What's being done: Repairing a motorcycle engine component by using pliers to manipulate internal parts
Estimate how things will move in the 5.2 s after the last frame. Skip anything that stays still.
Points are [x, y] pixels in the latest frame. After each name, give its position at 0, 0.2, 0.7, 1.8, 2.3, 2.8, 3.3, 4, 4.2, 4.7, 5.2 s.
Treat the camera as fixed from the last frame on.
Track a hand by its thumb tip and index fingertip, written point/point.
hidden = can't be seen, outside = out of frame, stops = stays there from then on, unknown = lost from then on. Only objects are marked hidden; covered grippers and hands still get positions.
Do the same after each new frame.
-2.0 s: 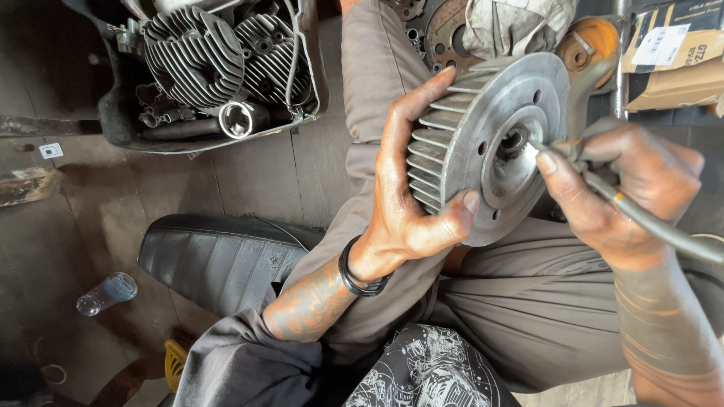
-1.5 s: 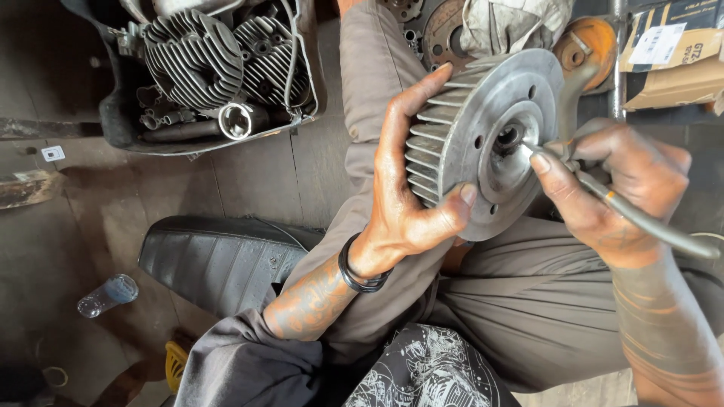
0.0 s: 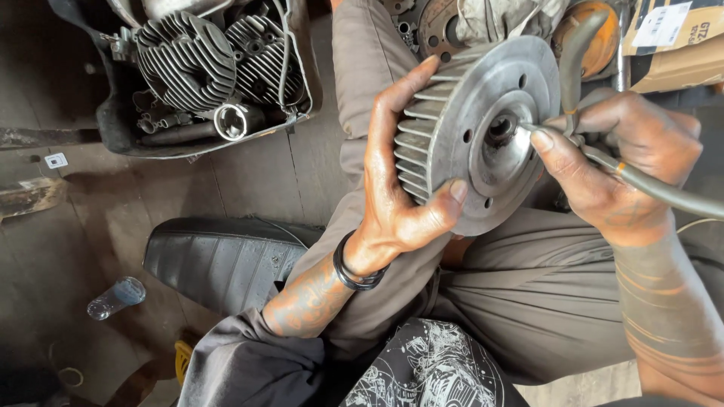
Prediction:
round finned metal cylinder head: [484, 135] [485, 135] [485, 135] [489, 136] [492, 138] [497, 139] stops
left hand: [458, 185]/[425, 69] [458, 185]/[425, 69] [458, 186]/[424, 71] [461, 187]/[432, 70] [466, 187]/[438, 70] [469, 187]/[445, 68] [468, 182]/[448, 65] [469, 183]/[449, 62] [471, 185]/[452, 64] [472, 184]/[453, 64] [472, 179]/[451, 61]

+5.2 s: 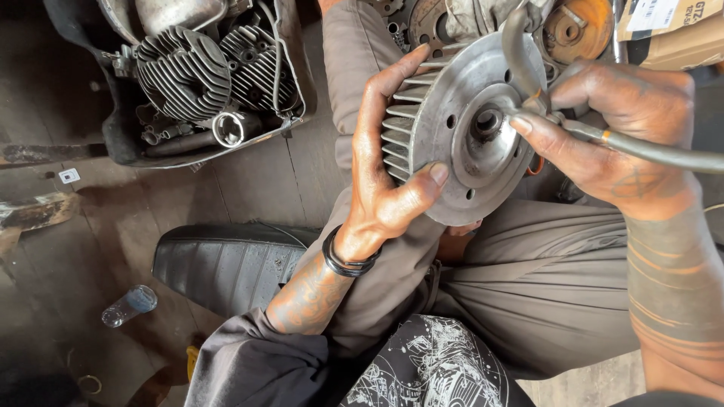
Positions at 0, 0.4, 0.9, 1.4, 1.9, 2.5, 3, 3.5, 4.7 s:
round finned metal cylinder head: [466, 127] [462, 126] [460, 132] [483, 141] [486, 140] [482, 140] [479, 142] [478, 148] [456, 147]
gray-handled needle-nose pliers: [549, 113] [649, 102] outside outside outside [612, 112] [543, 116] [539, 140] [518, 165]
left hand: [442, 167]/[417, 54] [427, 165]/[405, 51] [421, 166]/[394, 57] [448, 171]/[425, 65] [452, 172]/[427, 66] [448, 170]/[426, 61] [444, 175]/[432, 47] [448, 161]/[450, 53] [440, 210]/[408, 88]
right hand: [514, 115]/[551, 118] [598, 103]/[616, 89] [700, 96]/[723, 39] [713, 136]/outside [706, 110]/[693, 83] [608, 136]/[620, 105] [539, 126]/[550, 109] [522, 151]/[534, 119] [500, 175]/[517, 160]

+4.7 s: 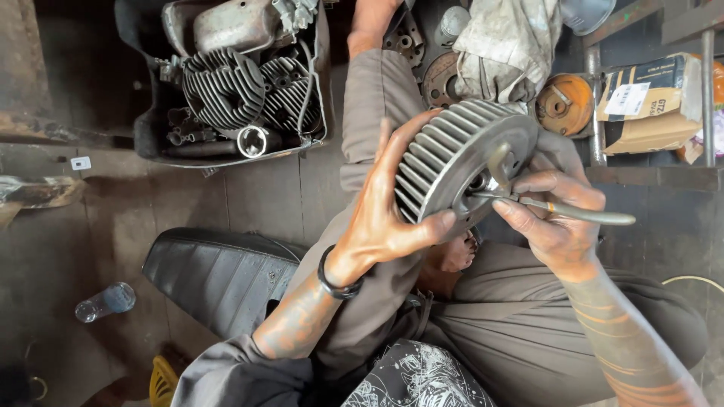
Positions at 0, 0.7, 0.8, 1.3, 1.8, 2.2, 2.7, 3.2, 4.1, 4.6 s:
round finned metal cylinder head: [469, 167] [454, 152] [451, 153] [459, 156] [465, 159] stops
gray-handled needle-nose pliers: [515, 197] [519, 190] [518, 193] [524, 194] [527, 194] [536, 191] stops
left hand: [452, 217]/[435, 118] [430, 188]/[427, 103] [427, 191]/[425, 105] [437, 192]/[431, 105] [442, 194]/[436, 108] [447, 194]/[438, 108] stops
right hand: [498, 204]/[513, 193] [503, 200]/[526, 184] [500, 202]/[522, 189] [503, 204]/[511, 187] [504, 201]/[512, 196] [509, 191]/[524, 187] stops

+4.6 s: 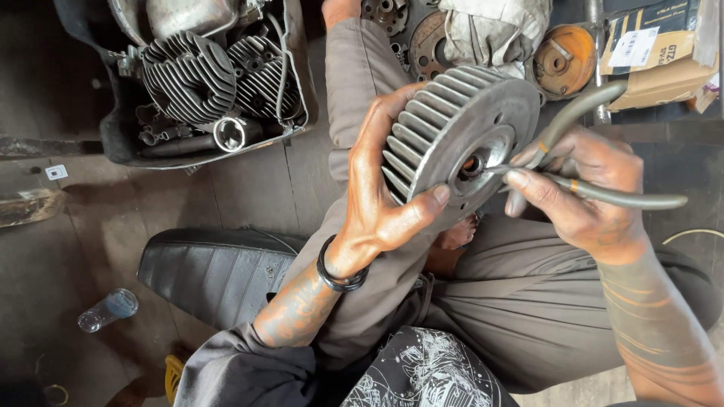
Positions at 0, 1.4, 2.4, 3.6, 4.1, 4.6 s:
round finned metal cylinder head: [463, 149] [458, 147] [443, 152] [444, 163] [446, 164] [439, 161]
gray-handled needle-nose pliers: [537, 170] [533, 173] [524, 176] [523, 175] [544, 165] [525, 172]
left hand: [442, 190]/[426, 93] [435, 187]/[420, 90] [424, 198]/[388, 108] [439, 218]/[388, 136] [438, 218]/[387, 132] [427, 215]/[385, 126]
right hand: [513, 173]/[524, 171] [507, 180]/[517, 173] [493, 181]/[508, 177] [498, 180]/[500, 177] [521, 164]/[521, 167] [499, 177]/[506, 166]

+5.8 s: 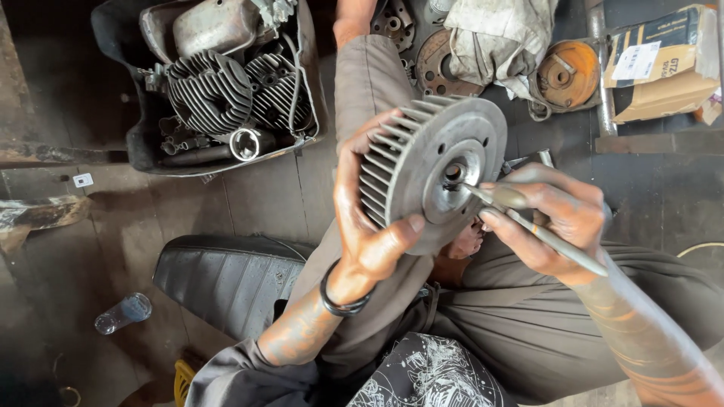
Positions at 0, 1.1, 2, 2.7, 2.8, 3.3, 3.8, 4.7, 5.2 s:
round finned metal cylinder head: [437, 173] [432, 171] [432, 172] [436, 169] [435, 167] [440, 168] [438, 164] [441, 150] [445, 145]
gray-handled needle-nose pliers: [503, 203] [501, 204] [498, 205] [511, 189] [502, 196] [511, 195] [511, 190] [501, 170] [510, 169]
left hand: [417, 219]/[391, 133] [415, 214]/[389, 128] [419, 215]/[386, 132] [422, 213]/[390, 126] [418, 209]/[393, 121] [422, 210]/[396, 122] [417, 205]/[394, 118] [414, 178]/[401, 108] [413, 165]/[407, 103]
right hand: [483, 211]/[492, 196] [489, 205]/[503, 197] [483, 210]/[495, 202] [499, 194]/[513, 183] [489, 202]/[502, 190] [501, 196]/[511, 187] [500, 191]/[509, 180] [495, 174]/[500, 151] [499, 168]/[508, 153]

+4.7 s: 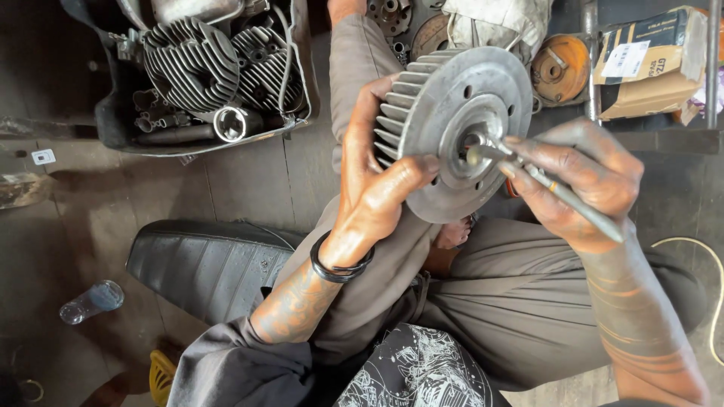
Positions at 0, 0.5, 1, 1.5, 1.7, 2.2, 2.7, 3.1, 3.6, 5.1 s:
round finned metal cylinder head: [458, 133] [461, 128] [468, 132] [467, 128] [468, 128] [466, 121] [464, 122] [451, 121] [461, 151] [462, 161]
gray-handled needle-nose pliers: [511, 158] [520, 158] [521, 156] [519, 157] [513, 153] [509, 144] [513, 141] [633, 120] [548, 181] [514, 183]
left hand: [428, 162]/[415, 87] [428, 149]/[422, 82] [438, 154]/[431, 83] [433, 148]/[429, 81] [443, 151]/[427, 82] [435, 143]/[424, 80] [435, 143]/[424, 80] [401, 119]/[419, 67] [453, 139]/[473, 92] [432, 189]/[441, 83]
right hand: [505, 162]/[512, 138] [509, 157]/[519, 141] [510, 157]/[520, 148] [508, 159]/[517, 148] [510, 154]/[513, 139] [505, 145]/[509, 129] [505, 138]/[511, 134] [610, 130]/[603, 106] [517, 182]/[525, 173] [498, 190]/[507, 180]

